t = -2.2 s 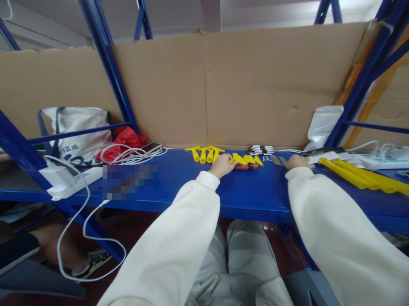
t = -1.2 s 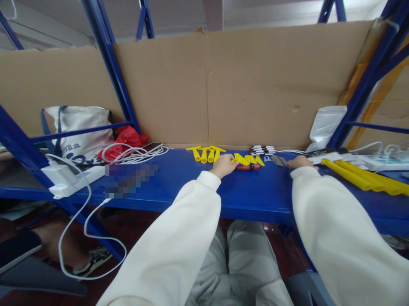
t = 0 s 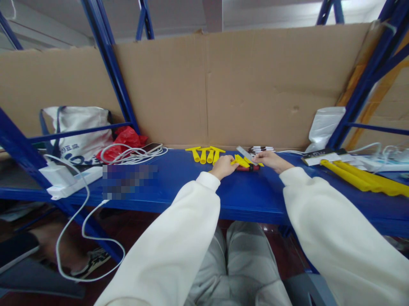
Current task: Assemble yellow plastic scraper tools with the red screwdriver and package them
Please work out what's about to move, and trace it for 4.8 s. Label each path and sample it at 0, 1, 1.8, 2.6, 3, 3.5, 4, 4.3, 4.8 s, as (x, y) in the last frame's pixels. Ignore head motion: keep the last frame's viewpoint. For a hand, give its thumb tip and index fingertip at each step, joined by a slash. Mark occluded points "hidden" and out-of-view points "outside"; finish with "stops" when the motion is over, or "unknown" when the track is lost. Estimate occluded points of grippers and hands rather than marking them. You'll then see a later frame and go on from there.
left hand: (237, 163)/(235, 162) (238, 162)/(237, 159) (238, 162)/(237, 160) (238, 162)/(237, 160) (238, 162)/(237, 160) (239, 162)/(239, 160) (238, 162)/(239, 159) (238, 162)/(243, 153) (240, 162)/(246, 159)
right hand: (250, 161)/(254, 162) (243, 160)/(246, 163) (246, 160)/(247, 163) (246, 160)/(249, 162) (244, 160)/(248, 163) (242, 160)/(249, 163) (241, 162)/(249, 162) (240, 161)/(249, 162) (244, 155)/(249, 160)

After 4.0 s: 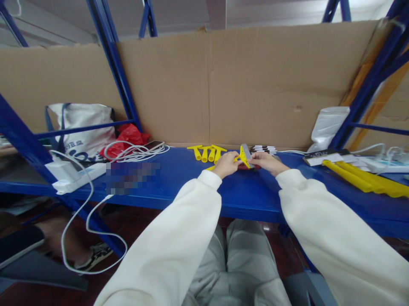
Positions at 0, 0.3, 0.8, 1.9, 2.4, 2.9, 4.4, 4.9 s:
yellow plastic blade clamp plate: (261, 161) (261, 161) (261, 161) (261, 161) (261, 161) (259, 159) (261, 148) (247, 157)
left hand: (240, 161)/(240, 158) (239, 161)/(245, 152) (241, 161)/(248, 157) (244, 162)/(252, 157) (241, 162)/(247, 157) (241, 162)/(246, 157) (241, 162)/(246, 157) (241, 163)/(242, 151)
right hand: (243, 161)/(250, 161) (242, 160)/(250, 161) (245, 154)/(251, 159) (252, 149)/(256, 155) (260, 161)/(262, 162) (265, 160)/(264, 162) (257, 145)/(262, 149) (242, 154)/(251, 159)

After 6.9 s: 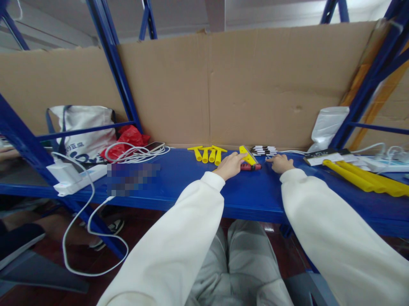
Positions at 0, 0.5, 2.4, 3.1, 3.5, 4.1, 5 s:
left hand: (241, 160)/(246, 155) (242, 161)/(247, 156) (243, 163)/(248, 161) (245, 165)/(248, 164) (245, 165)/(249, 164) (246, 166)/(249, 164) (243, 163)/(246, 154)
right hand: (272, 162)/(265, 161) (268, 163)/(266, 165) (267, 163)/(267, 163) (249, 152)/(249, 154) (247, 154)/(246, 157) (251, 157)/(245, 159) (248, 156)/(251, 159)

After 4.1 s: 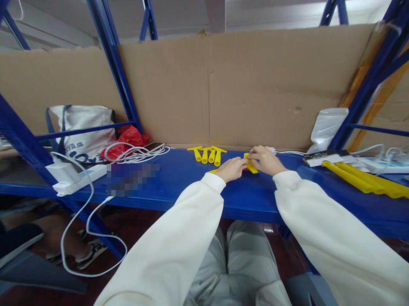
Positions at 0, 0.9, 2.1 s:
left hand: (245, 166)/(248, 165) (243, 164)/(245, 155) (240, 166)/(243, 159)
right hand: (250, 158)/(244, 160) (247, 157)/(251, 160) (258, 156)/(257, 157)

